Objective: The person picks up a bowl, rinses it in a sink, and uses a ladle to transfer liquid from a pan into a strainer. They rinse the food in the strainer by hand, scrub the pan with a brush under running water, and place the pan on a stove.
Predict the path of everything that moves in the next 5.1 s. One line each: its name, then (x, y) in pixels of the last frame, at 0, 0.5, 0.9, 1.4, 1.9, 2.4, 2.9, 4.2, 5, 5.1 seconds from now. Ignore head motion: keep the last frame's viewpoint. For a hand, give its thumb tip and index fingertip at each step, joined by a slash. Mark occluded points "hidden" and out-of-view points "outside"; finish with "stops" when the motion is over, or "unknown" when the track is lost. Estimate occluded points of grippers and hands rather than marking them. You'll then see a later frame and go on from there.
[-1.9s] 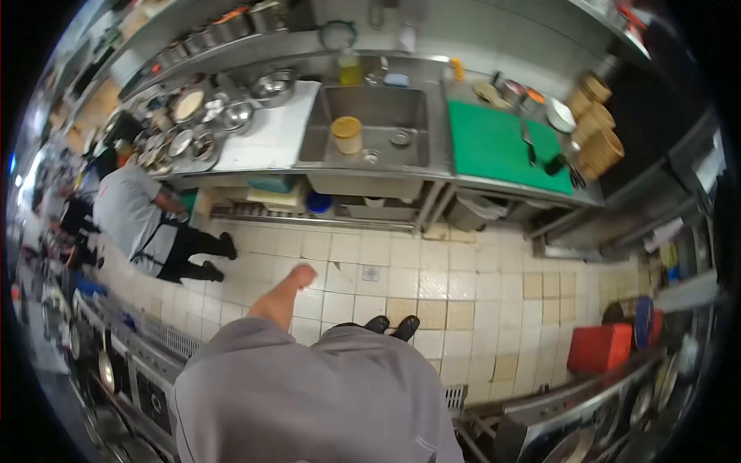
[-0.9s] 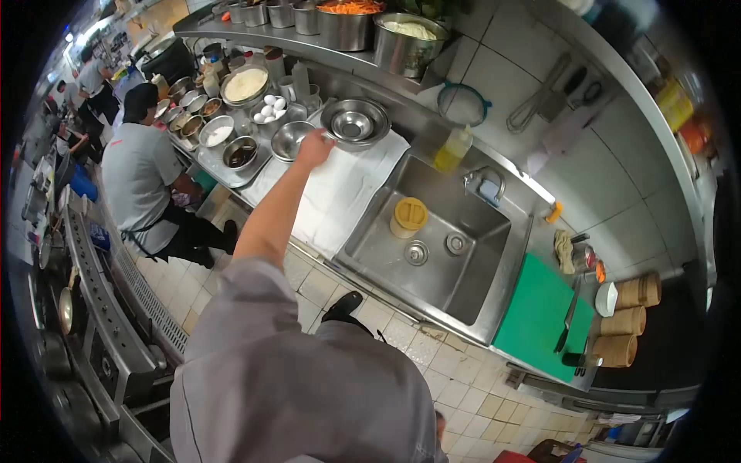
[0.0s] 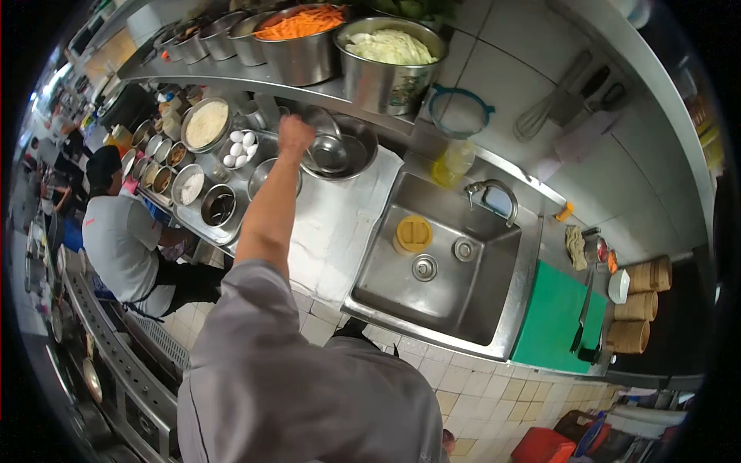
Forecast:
steel strainer bowl: (322, 144) (358, 159) (480, 433) outside outside outside outside outside outside outside
left hand: (306, 128)/(303, 126) (352, 176)/(354, 165) (470, 437)/(480, 430) outside outside outside outside outside outside outside
right hand: (444, 429)/(444, 427) (402, 453)/(406, 451) outside outside outside outside outside outside outside outside

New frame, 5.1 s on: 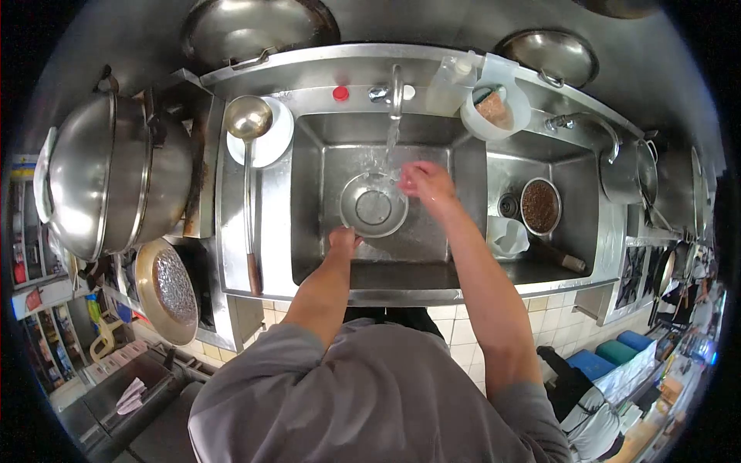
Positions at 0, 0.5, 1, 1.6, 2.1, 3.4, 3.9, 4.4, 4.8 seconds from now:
wok pan with black handle: (167, 291) (167, 291) (167, 291) (166, 294) (167, 305) (290, 296) (292, 283) stops
long steel ladle with wooden handle: (248, 183) (248, 183) (248, 183) (260, 225) (290, 311) (388, 276) (382, 311) (404, 323) (459, 284)
left hand: (352, 226)/(352, 225) (320, 262)/(322, 256) (166, 374)/(172, 369) (161, 358)/(167, 364) (189, 366)/(189, 370) (319, 395)/(320, 398) (320, 382)/(321, 389) stops
right hand: (409, 166)/(402, 167) (380, 175)/(377, 167) (241, 251)/(252, 240) (259, 292)/(263, 293) (308, 382)/(309, 376) (446, 346)/(446, 329) (409, 349)/(417, 354) (445, 362)/(435, 363) (504, 338)/(489, 334)

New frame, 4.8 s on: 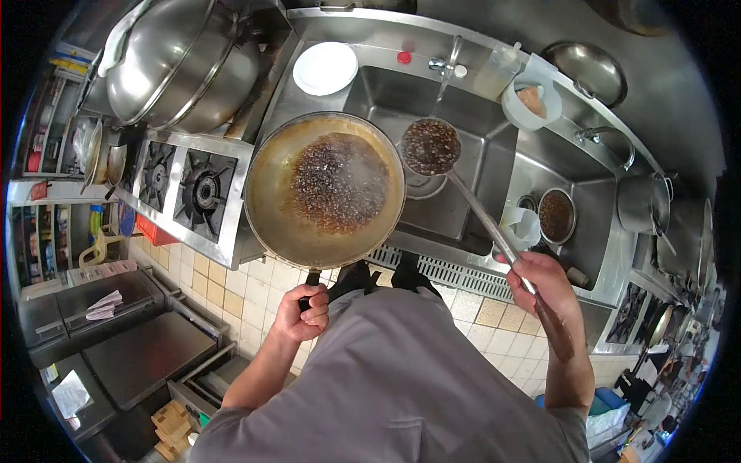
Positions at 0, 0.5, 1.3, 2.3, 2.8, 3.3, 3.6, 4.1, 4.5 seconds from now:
long steel ladle with wooden handle: (478, 211) (451, 207) (464, 207) (415, 229) (430, 221) (480, 204) (453, 198) (457, 202) (489, 214)
right hand: (515, 262)/(500, 262) (445, 226)/(453, 231) (460, 232)/(465, 236) (437, 259)/(436, 263) (477, 261)/(460, 265) (502, 233)/(493, 238) (446, 218)/(452, 225) (449, 221)/(453, 228) (509, 255)/(501, 249)

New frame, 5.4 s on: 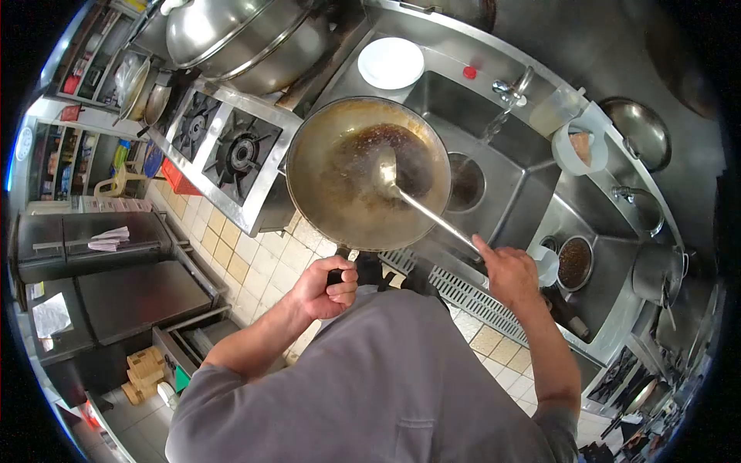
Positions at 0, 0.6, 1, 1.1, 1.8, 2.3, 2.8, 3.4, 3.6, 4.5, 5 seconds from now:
wok pan with black handle: (368, 174) (412, 176) (440, 188) (444, 188) (457, 180) (462, 179) stops
long steel ladle with wooden handle: (440, 222) (444, 252) (466, 263) (469, 263) (497, 245) (500, 245) (505, 230) (495, 223) (512, 218) (490, 216) (510, 218)
left hand: (348, 262)/(341, 272) (383, 258)/(375, 267) (408, 261)/(398, 269) (411, 261)/(402, 269) (429, 243)/(423, 248) (434, 237)/(427, 237) (439, 234)/(432, 235) (443, 228)/(435, 231) stops
right hand: (493, 270)/(474, 239) (489, 292)/(485, 271) (503, 295)/(498, 273) (507, 294)/(501, 273) (534, 276)/(526, 258) (531, 274)/(524, 255) (539, 251)/(532, 236) (527, 248)/(521, 232) (540, 247)/(533, 229) (524, 248)/(514, 229) (537, 251)/(529, 231)

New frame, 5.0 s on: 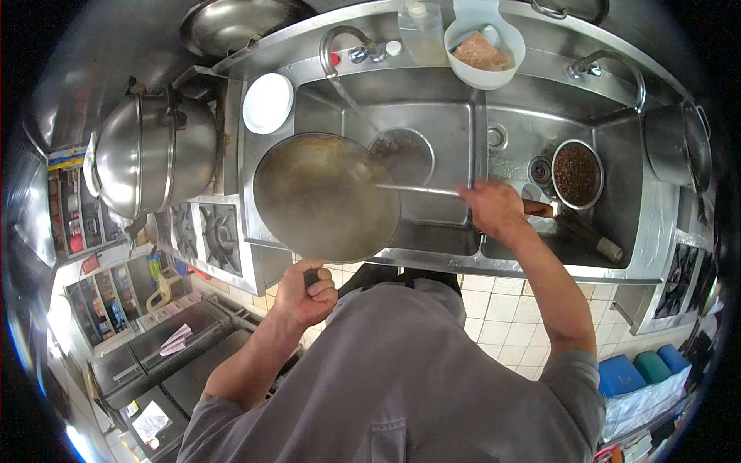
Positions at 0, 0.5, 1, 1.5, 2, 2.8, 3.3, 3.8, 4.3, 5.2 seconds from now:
wok pan with black handle: (326, 198) (326, 197) (326, 195) (326, 196) (326, 196) (325, 197) (323, 197) (317, 200) (294, 214) (274, 222)
long steel ladle with wooden handle: (428, 190) (439, 179) (429, 186) (414, 201) (386, 195) (387, 192) (401, 187) (435, 188) (356, 229) (315, 241)
left hand: (320, 261)/(315, 268) (319, 261)/(315, 266) (318, 259)/(315, 264) (318, 259)/(315, 263) (319, 259)/(315, 264) (318, 260)/(314, 266) (318, 260)/(314, 267) (313, 264)/(309, 269) (286, 304)/(289, 312) (283, 322)/(292, 319)
right hand: (482, 210)/(462, 191) (488, 201)/(470, 179) (472, 208)/(456, 186) (469, 216)/(452, 199) (443, 216)/(425, 194) (436, 218)/(422, 195) (446, 220)/(433, 197) (469, 230)/(463, 203) (365, 255)/(364, 266) (423, 173)/(426, 166)

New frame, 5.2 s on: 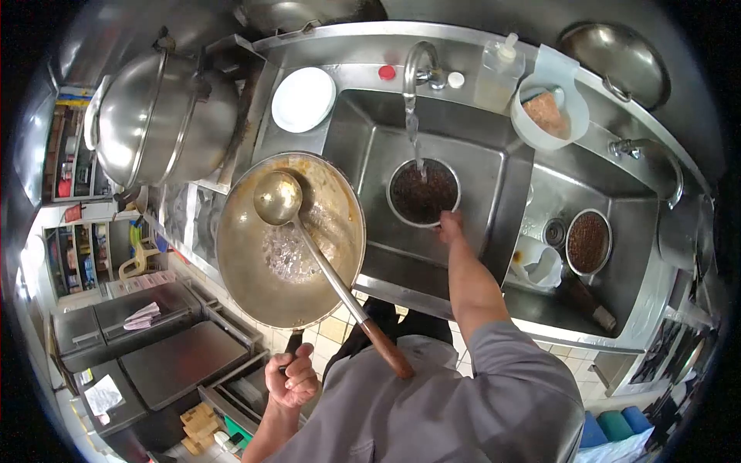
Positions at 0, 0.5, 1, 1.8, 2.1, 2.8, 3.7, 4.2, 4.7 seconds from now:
steel strainer bowl: (424, 193) (482, 168) (478, 170) (405, 163) (397, 175) (406, 157) (437, 174) (428, 179) (423, 166)
wok pan with black handle: (291, 240) (318, 242) (361, 199) (387, 200) (390, 216) stops
long steel ladle with wooden handle: (324, 264) (377, 247) (437, 217) (463, 237) stops
left hand: (285, 355)/(297, 353) (300, 342)/(308, 344) (340, 268)/(335, 277) (365, 228)/(363, 226) (356, 188)/(357, 186) (362, 172)/(370, 156) (408, 101)/(429, 103) (412, 157)/(450, 163) (391, 97)/(414, 114)
right hand: (444, 213)/(448, 206) (499, 209)/(503, 197) (497, 216)/(498, 205) (432, 184)/(437, 174) (433, 188)/(435, 178) (399, 116)/(394, 119) (462, 225)/(483, 196) (463, 220)/(477, 197) (455, 206)/(471, 182)

